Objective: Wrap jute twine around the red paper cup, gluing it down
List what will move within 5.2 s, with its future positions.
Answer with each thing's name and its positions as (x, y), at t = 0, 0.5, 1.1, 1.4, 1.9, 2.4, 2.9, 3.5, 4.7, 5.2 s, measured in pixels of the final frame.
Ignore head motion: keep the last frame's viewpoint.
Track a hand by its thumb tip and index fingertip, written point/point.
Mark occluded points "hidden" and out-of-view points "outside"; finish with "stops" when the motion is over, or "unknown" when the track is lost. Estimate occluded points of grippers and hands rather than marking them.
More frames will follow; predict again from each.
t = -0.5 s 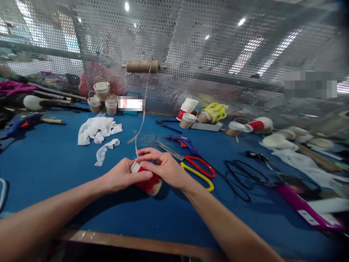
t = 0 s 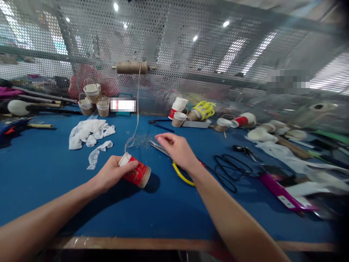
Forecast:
red paper cup: (135, 171) (130, 162) (130, 156) stops
blue hot glue gun: (176, 139) (176, 138) (173, 146) (175, 155) (174, 161) (172, 163) (172, 164) (174, 164) stops
left hand: (139, 161)/(137, 170) (134, 153)/(134, 160) (131, 152)/(131, 160) (130, 152)/(129, 161) (130, 153)/(131, 162) (130, 153)/(130, 164) (131, 153)/(132, 161) (132, 154)/(131, 165) (132, 159)/(133, 168) (132, 159)/(129, 171)
right hand: (159, 138)/(156, 138) (176, 142)/(177, 141) (165, 157)/(162, 159) (165, 165)/(167, 169) (164, 168)/(167, 160) (165, 169)/(167, 169) stops

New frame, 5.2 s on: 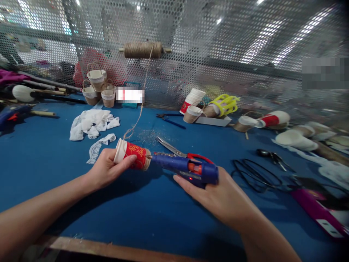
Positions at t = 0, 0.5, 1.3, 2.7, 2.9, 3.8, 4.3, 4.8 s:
blue hot glue gun: (188, 167) (187, 167) (188, 169) (188, 168) (188, 166) (186, 172) (190, 145) (188, 133)
left hand: (135, 158)/(130, 171) (134, 156)/(132, 168) (134, 156)/(131, 168) (135, 156)/(132, 166) (136, 160)/(129, 173) (134, 153)/(134, 161) (136, 159)/(128, 171) (136, 155)/(135, 163)
right hand: (175, 174)/(177, 176) (175, 175)/(177, 175) (175, 176)/(177, 178) (175, 175)/(178, 177) (176, 172)/(177, 175) (174, 178)/(178, 182) (180, 156)/(182, 159) (183, 134)/(186, 141)

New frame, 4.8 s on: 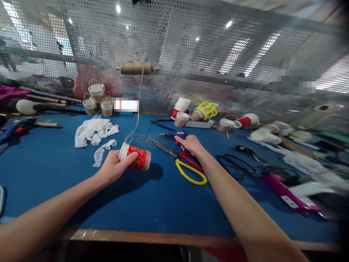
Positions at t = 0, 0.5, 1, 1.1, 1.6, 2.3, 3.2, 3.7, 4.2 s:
red paper cup: (135, 157) (142, 171) (142, 169) (142, 170) (142, 169) (140, 166) (132, 155) stops
jute twine strand: (137, 121) (141, 126) (164, 125) (160, 124) (158, 126) (151, 128) (139, 128) (140, 127) (143, 129)
left hand: (137, 155)/(137, 162) (144, 171)/(133, 181) (146, 164)/(146, 169) (146, 166)/(146, 171) (145, 166)/(145, 171) (142, 165)/(141, 173) (134, 145)/(138, 147) (136, 147)/(140, 149) (132, 146)/(138, 149)
right hand: (175, 137)/(178, 143) (129, 150)/(126, 156) (158, 133)/(153, 140) (157, 134)/(152, 141) (153, 139)/(150, 147) (150, 144)/(147, 151) (144, 156)/(144, 154) stops

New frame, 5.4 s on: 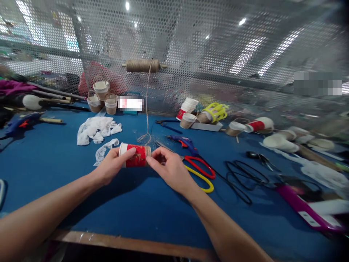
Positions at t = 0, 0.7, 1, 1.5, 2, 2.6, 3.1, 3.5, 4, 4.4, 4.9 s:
red paper cup: (135, 156) (136, 160) (140, 168) (140, 169) (141, 169) (142, 167) (144, 178) (144, 179) (145, 185) (146, 201) (137, 165)
jute twine strand: (147, 124) (148, 128) (149, 131) (152, 133) (150, 131) (147, 130) (144, 131) (142, 129) (148, 126) (155, 121) (140, 124)
left hand: (138, 149)/(143, 153) (140, 153)/(142, 156) (144, 163)/(143, 165) (145, 164)/(143, 167) (145, 168)/(143, 171) (145, 170)/(144, 172) (149, 175)/(138, 182) (150, 176)/(141, 182) (152, 184)/(146, 190) (152, 201)/(149, 207) (144, 160)/(140, 167)
right hand: (148, 156)/(152, 160) (151, 150)/(151, 155) (147, 154)/(144, 156) (148, 155)/(149, 158) (147, 156)/(151, 159) (148, 153)/(145, 156) (141, 167)/(144, 165) (141, 146)/(144, 152) (145, 130)/(150, 133) (153, 120)/(152, 124) (146, 132)/(147, 136)

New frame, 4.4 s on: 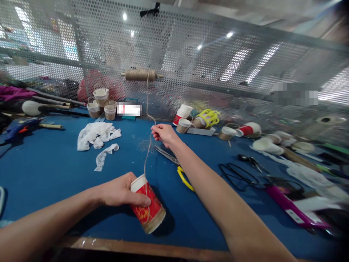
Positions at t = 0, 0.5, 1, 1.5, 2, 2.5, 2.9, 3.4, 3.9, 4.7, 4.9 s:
red paper cup: (147, 205) (137, 169) (134, 164) stops
blue hot glue gun: (181, 148) (181, 148) (181, 148) (181, 148) (181, 148) (182, 147) (183, 146) (176, 163) (175, 165) (175, 168) (175, 169)
jute twine strand: (153, 127) (145, 130) stops
left hand: (153, 204)/(150, 210) (144, 164)/(140, 171) (140, 158)/(139, 163) (141, 161)/(142, 165) (142, 164)/(142, 170) (141, 162)/(139, 169) stops
right hand: (151, 126)/(150, 130) (145, 138)/(146, 142) (144, 171)/(148, 169) (145, 170)/(150, 171) (151, 163)/(155, 164) unknown

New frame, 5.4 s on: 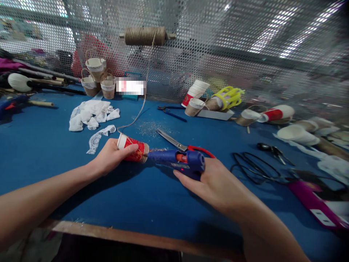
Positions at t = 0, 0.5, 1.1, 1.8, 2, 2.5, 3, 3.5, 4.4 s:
blue hot glue gun: (178, 159) (181, 153) (182, 153) (181, 158) (183, 156) (185, 152) (184, 157) (182, 159) (187, 141)
left hand: (139, 146)/(138, 149) (139, 149)/(139, 155) (139, 150)/(139, 155) (139, 146)/(137, 151) (139, 146)/(138, 151) (139, 151)/(139, 157) (139, 145)/(138, 150) (138, 144)/(137, 149) (140, 153)/(131, 163)
right hand: (175, 171)/(184, 178) (177, 163)/(180, 169) (176, 163)/(180, 169) (177, 167)/(178, 173) (177, 166)/(180, 173) (179, 162)/(189, 174) (178, 166)/(183, 174) (178, 170)/(185, 179) (178, 153)/(184, 159)

